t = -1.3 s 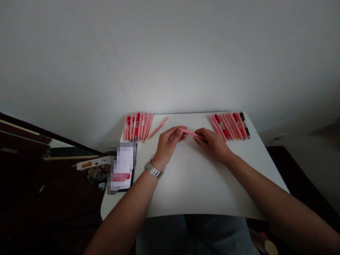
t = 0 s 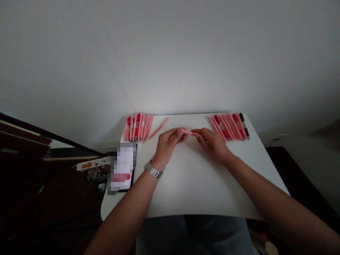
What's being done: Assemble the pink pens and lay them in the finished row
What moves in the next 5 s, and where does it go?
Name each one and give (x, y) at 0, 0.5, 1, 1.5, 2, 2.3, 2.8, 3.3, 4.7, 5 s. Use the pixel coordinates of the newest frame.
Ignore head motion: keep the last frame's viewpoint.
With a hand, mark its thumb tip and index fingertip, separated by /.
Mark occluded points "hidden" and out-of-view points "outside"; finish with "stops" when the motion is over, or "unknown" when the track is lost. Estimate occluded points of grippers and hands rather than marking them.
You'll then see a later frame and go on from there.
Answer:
pink pen grip section: (186, 132) (187, 133) (187, 132) (186, 132) (186, 131) (186, 131) (186, 131) (183, 130) (175, 129) (173, 127)
left hand: (183, 131)/(187, 129) (182, 131)/(186, 129) (183, 131)/(185, 129) (185, 132)/(186, 130) (185, 132)/(185, 131) (185, 132)/(185, 131) (183, 131)/(183, 130) (180, 129)/(180, 128) (175, 127)/(173, 130) (179, 129)/(174, 126)

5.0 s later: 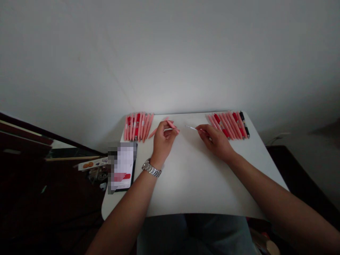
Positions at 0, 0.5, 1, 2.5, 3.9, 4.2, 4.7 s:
pink pen grip section: (173, 126) (173, 128) (173, 132) stops
small metal spring: (189, 127) (189, 126) (189, 126) (188, 126) (184, 132) (183, 132) (180, 130)
left hand: (179, 128)/(174, 125) (177, 132)/(176, 123) (175, 134)/(176, 127) (174, 132)/(173, 127) (184, 134)/(184, 131) (183, 134)/(184, 132) (180, 131)/(180, 129)

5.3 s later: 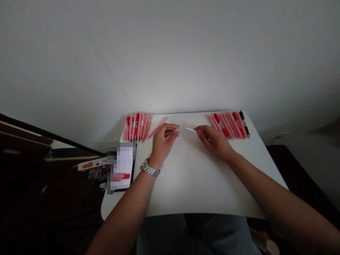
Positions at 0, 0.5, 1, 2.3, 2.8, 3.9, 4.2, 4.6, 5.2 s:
white ink refill: (192, 130) (191, 130) (191, 130) (191, 130) (191, 130) (191, 130) (191, 130) (190, 131) (186, 134)
small metal spring: (176, 129) (174, 129) (170, 126) (167, 131) (168, 131) (169, 132) hidden hidden hidden
left hand: (179, 130)/(178, 128) (176, 130)/(172, 129) (176, 130)/(172, 125) (168, 132)/(168, 128) (168, 133)/(169, 130) (165, 132)/(168, 129) (171, 129)/(173, 125) (182, 133)/(182, 129) (187, 137)/(187, 134)

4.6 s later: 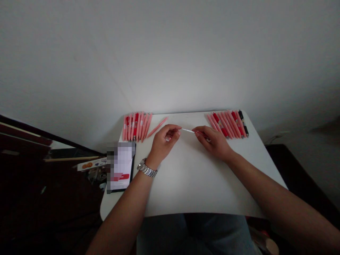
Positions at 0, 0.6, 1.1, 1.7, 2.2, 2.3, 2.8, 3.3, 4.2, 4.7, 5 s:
white ink refill: (189, 131) (184, 134) (183, 134) (177, 129) (168, 129) stops
left hand: (181, 133)/(181, 129) (186, 137)/(187, 134) (187, 137)/(186, 136) (175, 126)/(173, 128) (169, 127)/(168, 122) (167, 127)/(166, 121) (164, 127)/(164, 122) (166, 130)/(165, 129) (163, 128)/(164, 128) (172, 130)/(174, 127) (181, 136)/(182, 132)

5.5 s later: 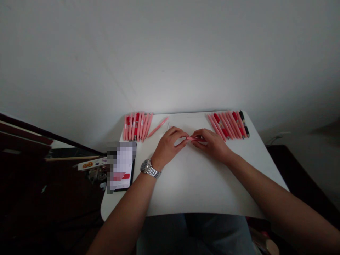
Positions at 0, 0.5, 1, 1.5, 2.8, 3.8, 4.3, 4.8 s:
pink pen barrel: (195, 140) (191, 132) (189, 131) (189, 131) stops
left hand: (188, 140)/(189, 137) (181, 133)/(182, 131) (181, 133)/(182, 130) (180, 134)/(182, 130) (169, 131)/(172, 128) (176, 136)/(174, 138) (176, 137)/(174, 134) (168, 129)/(168, 128)
right hand: (193, 142)/(193, 138) (197, 135)/(196, 129) (198, 133)/(197, 131) (198, 133)/(196, 131) (200, 132)/(198, 130) stops

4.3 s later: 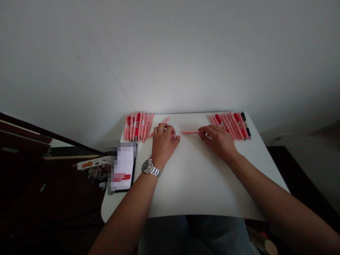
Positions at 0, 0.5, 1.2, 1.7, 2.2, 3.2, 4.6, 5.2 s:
left hand: (177, 137)/(176, 134) (170, 129)/(170, 128) (168, 129)/(168, 128) (168, 129)/(168, 128) (168, 129)/(169, 129) (169, 129)/(169, 129) (173, 131)/(174, 129) (180, 140)/(180, 134)

